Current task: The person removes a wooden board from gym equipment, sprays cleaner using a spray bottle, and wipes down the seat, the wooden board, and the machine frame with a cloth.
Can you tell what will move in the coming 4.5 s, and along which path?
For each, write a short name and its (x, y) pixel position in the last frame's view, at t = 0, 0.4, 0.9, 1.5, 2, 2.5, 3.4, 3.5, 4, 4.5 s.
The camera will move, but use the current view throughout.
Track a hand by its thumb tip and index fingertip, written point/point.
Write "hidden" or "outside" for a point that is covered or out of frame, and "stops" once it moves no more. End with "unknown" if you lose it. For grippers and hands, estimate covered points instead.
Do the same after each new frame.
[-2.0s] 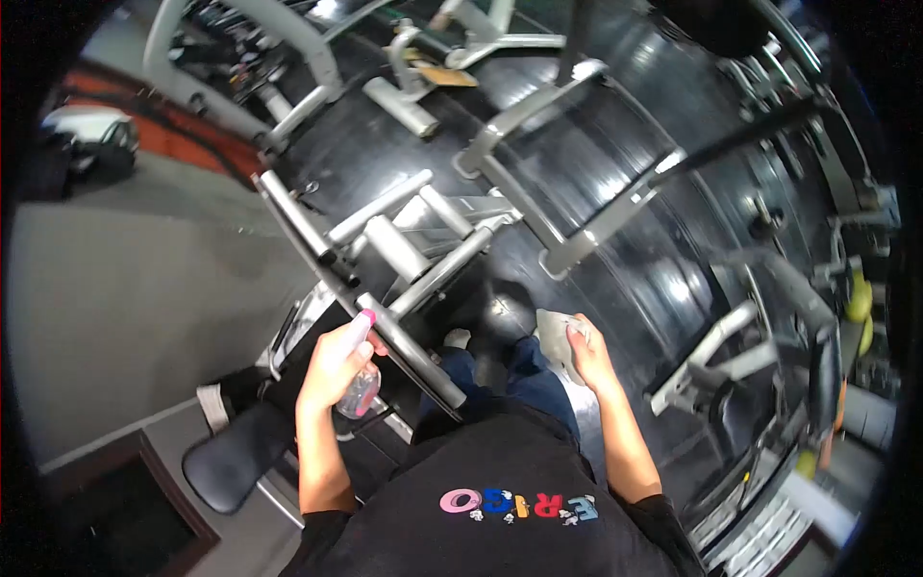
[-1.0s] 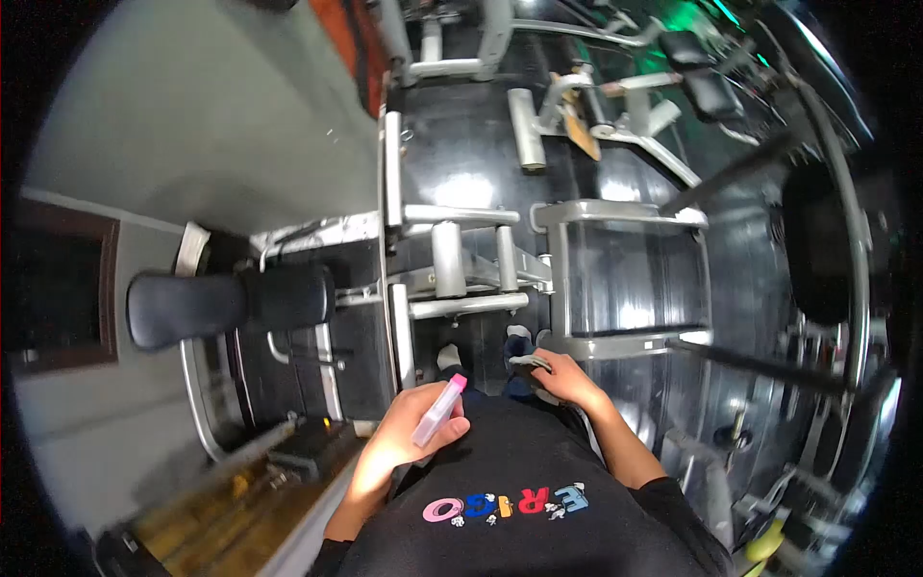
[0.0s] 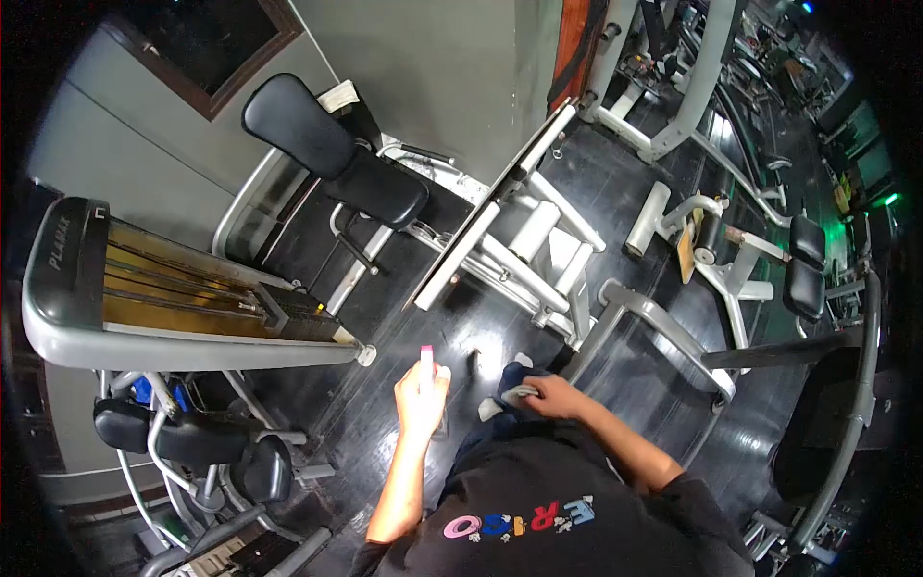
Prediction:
clear spray bottle with pink nozzle: (431, 387) (431, 365) (463, 334) (451, 368) (443, 422) (433, 420) (396, 487) (394, 495) (399, 489) (416, 464)
off-white cleaning cloth: (519, 395) (526, 425) (537, 379) (555, 316) (492, 243) (452, 274) (448, 332) (486, 270) (413, 420) (460, 282)
left hand: (444, 370)/(438, 376) (443, 344)/(438, 355) (481, 324)/(469, 334) (460, 337)/(448, 333) (441, 398)/(438, 401) (440, 397)/(435, 401) (400, 469)/(398, 471) (398, 478)/(397, 480) (403, 473)/(401, 472) (421, 446)/(419, 447)
right hand: (526, 399)/(524, 391) (532, 426)/(531, 420) (529, 379)/(528, 376) (553, 310)/(549, 296) (496, 233)/(497, 223) (469, 264)/(463, 249) (458, 332)/(449, 322) (492, 286)/(488, 270) (418, 408)/(409, 397) (470, 279)/(464, 267)

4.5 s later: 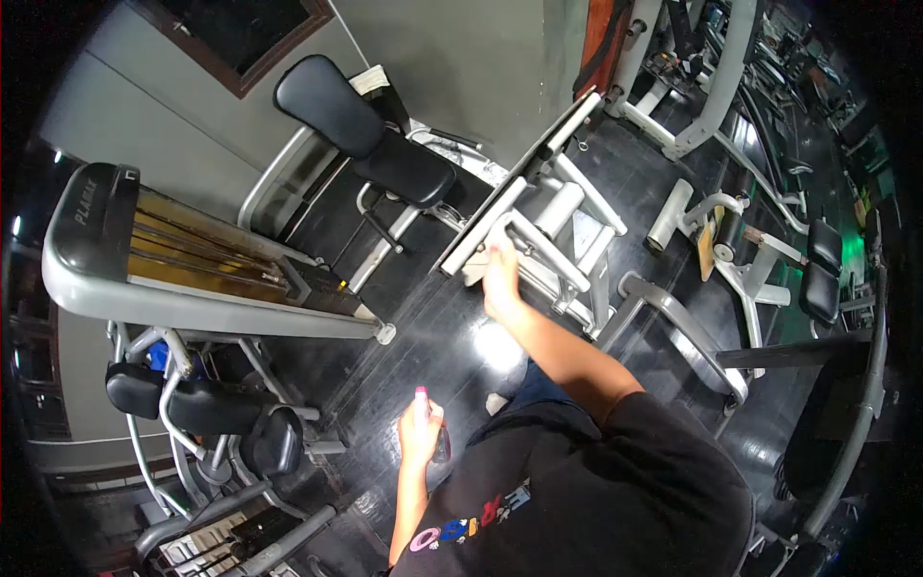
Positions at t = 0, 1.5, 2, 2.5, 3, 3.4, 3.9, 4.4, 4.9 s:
clear spray bottle with pink nozzle: (431, 427) (419, 440) (421, 430) (453, 417) (467, 410) (469, 406) (446, 409) (531, 324) (581, 223)
off-white cleaning cloth: (486, 250) (451, 299) (534, 287) (490, 307) (498, 255) (466, 285) (538, 310) (593, 337) (634, 279)
left hand: (438, 409)/(436, 411) (428, 425)/(426, 427) (427, 409)/(423, 413) (453, 397)/(450, 398) (465, 385)/(462, 390) (472, 380)/(468, 386) (427, 383)/(428, 376) (538, 293)/(535, 294) (584, 187)/(576, 194)
right hand: (496, 247)/(490, 236) (460, 321)/(442, 307) (556, 272)/(550, 266) (505, 283)/(495, 281) (511, 233)/(497, 236) (481, 260)/(463, 264) (544, 291)/(535, 290) (599, 324)/(593, 325) (635, 266)/(629, 267)

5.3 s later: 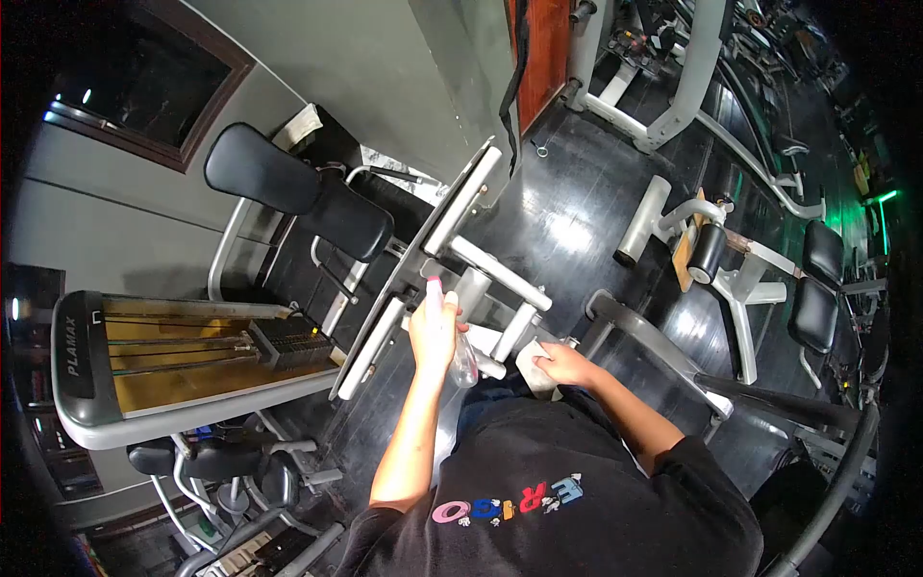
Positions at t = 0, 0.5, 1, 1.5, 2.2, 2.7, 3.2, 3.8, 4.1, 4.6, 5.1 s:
clear spray bottle with pink nozzle: (453, 340) (476, 308) (470, 310) (439, 355) (422, 366) (426, 367) (426, 377) (432, 389) (422, 390) (411, 398) (409, 380)
off-white cleaning cloth: (537, 369) (547, 355) (535, 332) (509, 175) (499, 189) (485, 189) (505, 225) (445, 249) (528, 188) (425, 300) (445, 259)
left hand: (449, 295)/(447, 292) (483, 261)/(484, 271) (475, 267)/(473, 257) (437, 323)/(440, 328) (424, 339)/(426, 346) (433, 341)/(433, 349) (434, 352)/(434, 357) (444, 367)/(440, 370) (432, 369)/(429, 371) (422, 378)/(420, 380) (429, 379)/(424, 380)
right hand: (536, 360)/(536, 353) (550, 347)/(548, 341) (539, 320)/(535, 315) (513, 169)/(509, 164) (504, 178)/(494, 178) (485, 209)/(485, 184) (520, 212)/(513, 208) (457, 269)/(446, 250) (539, 178)/(539, 169) (437, 304)/(429, 289) (455, 255)/(449, 255)

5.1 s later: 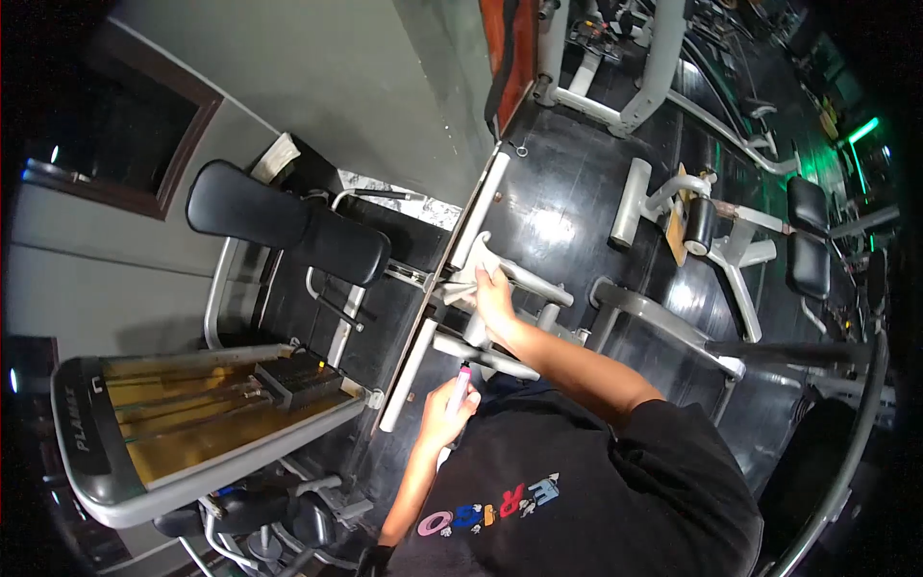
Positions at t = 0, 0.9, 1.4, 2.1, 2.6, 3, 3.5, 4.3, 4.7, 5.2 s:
clear spray bottle with pink nozzle: (457, 400) (452, 393) (460, 387) (496, 334) (491, 342) (492, 380) (490, 372) (477, 387) (486, 385) (488, 407)
off-white cleaning cloth: (470, 271) (506, 223) (527, 214) (578, 270) (564, 266) (485, 207) (528, 275) (508, 256) (493, 206) (533, 201)
left hand: (478, 395)/(472, 396) (469, 400)/(464, 395) (481, 387)/(475, 384) (483, 284)/(486, 293) (487, 290)/(482, 294) (484, 342)/(481, 343) (488, 341)/(487, 343) (488, 363)/(487, 368) (498, 362)/(495, 361) (490, 381)/(489, 380)
right hand: (481, 266)/(473, 267) (520, 201)/(505, 200) (550, 201)/(538, 199) (600, 249)/(575, 248) (570, 243)/(559, 243) (493, 203)/(495, 186) (533, 258)/(519, 255) (509, 245)/(500, 234) (493, 205)/(495, 187) (537, 191)/(530, 188)

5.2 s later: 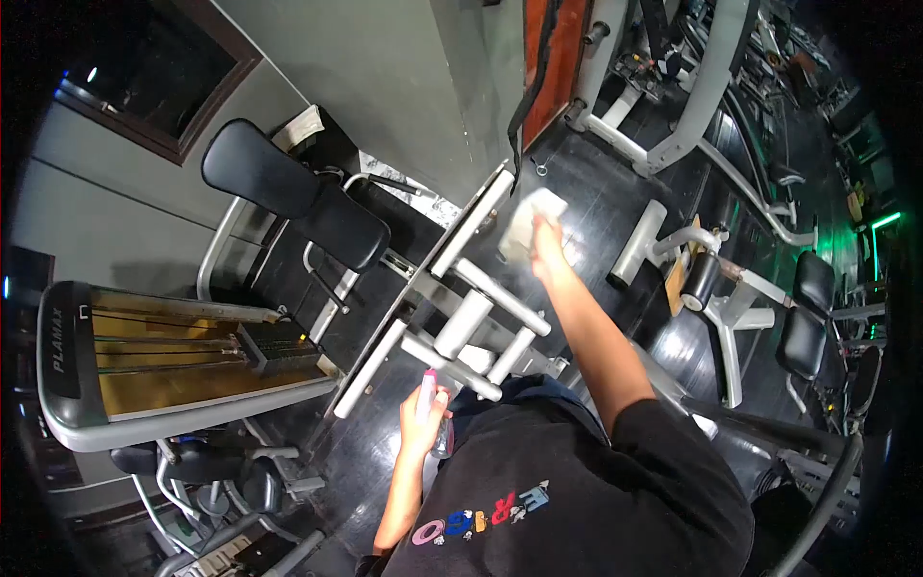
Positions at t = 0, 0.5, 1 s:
off-white cleaning cloth: (529, 225) (497, 232) (518, 308)
right hand: (534, 216)/(529, 211) (504, 224)/(496, 213) (529, 299)/(518, 291)

